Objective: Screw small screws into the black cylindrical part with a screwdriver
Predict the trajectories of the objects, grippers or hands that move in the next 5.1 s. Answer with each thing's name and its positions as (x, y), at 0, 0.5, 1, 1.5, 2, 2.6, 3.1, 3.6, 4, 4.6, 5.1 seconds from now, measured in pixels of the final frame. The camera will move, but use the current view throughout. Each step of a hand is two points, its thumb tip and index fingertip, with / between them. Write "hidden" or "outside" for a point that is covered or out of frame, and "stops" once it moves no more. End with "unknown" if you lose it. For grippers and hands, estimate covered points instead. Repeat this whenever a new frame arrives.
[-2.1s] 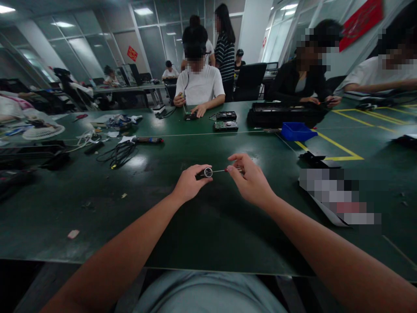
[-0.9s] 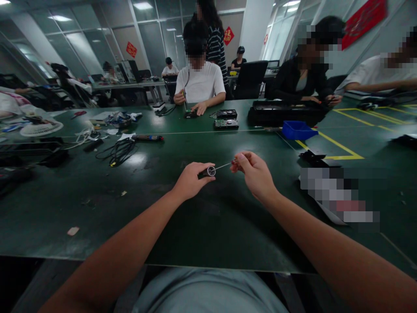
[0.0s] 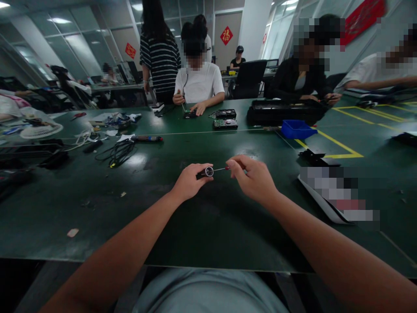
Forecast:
small screwdriver: (229, 168) (229, 170) (230, 172) (227, 169) (227, 169) (227, 163) (232, 163) (230, 166) (231, 166) (236, 162) (238, 161)
left hand: (212, 178)/(213, 166) (212, 179)/(213, 167) (212, 179)/(214, 168) (209, 176)/(211, 165) (211, 179)/(212, 167) (210, 175)/(211, 164) (214, 179)/(216, 168) (213, 181)/(215, 169) (211, 177)/(211, 166) (215, 168)/(216, 168) (218, 175)/(215, 175)
right hand: (230, 163)/(226, 168) (229, 165)/(224, 169) (231, 162)/(224, 169) (231, 163)/(225, 168) (229, 164)/(226, 169) (233, 157)/(229, 160) (239, 152)/(236, 158) (235, 158)/(233, 163) (236, 157)/(234, 162) (241, 154)/(238, 159) (241, 154)/(238, 158)

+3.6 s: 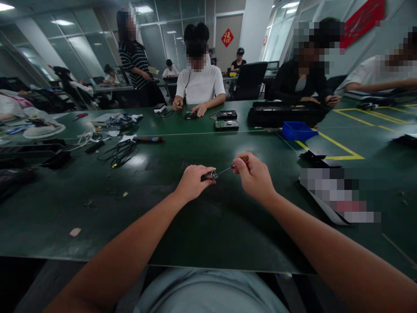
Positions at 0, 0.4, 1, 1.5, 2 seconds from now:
small screwdriver: (232, 167) (233, 167) (238, 162) stops
black cylindrical part: (208, 176) (206, 173) (209, 168) (213, 173) (172, 166)
left hand: (214, 182)/(216, 170) (213, 177)/(212, 167) (217, 169)/(217, 169) (219, 176)/(217, 176) (181, 162)/(183, 160)

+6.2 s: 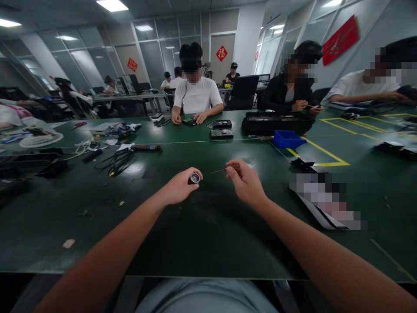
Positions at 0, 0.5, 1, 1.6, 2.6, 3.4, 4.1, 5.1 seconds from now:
small screwdriver: (227, 170) (226, 174) (223, 175) (223, 177) (225, 174) (226, 173) (223, 179) (222, 179)
black cylindrical part: (194, 178) (205, 184) (203, 182) stops
left hand: (197, 185)/(201, 179) (209, 188)/(212, 180) (208, 187)/(211, 177) (207, 187)/(210, 176) (208, 188)/(211, 176) (209, 189)/(212, 177) (208, 188)/(211, 176) (206, 187)/(209, 175)
right hand: (228, 168)/(225, 167) (229, 170)/(226, 169) (224, 171)/(225, 173) (225, 172)/(222, 176) (231, 163)/(227, 170) (231, 164)/(228, 170) (220, 177)/(220, 177) (222, 173)/(219, 178)

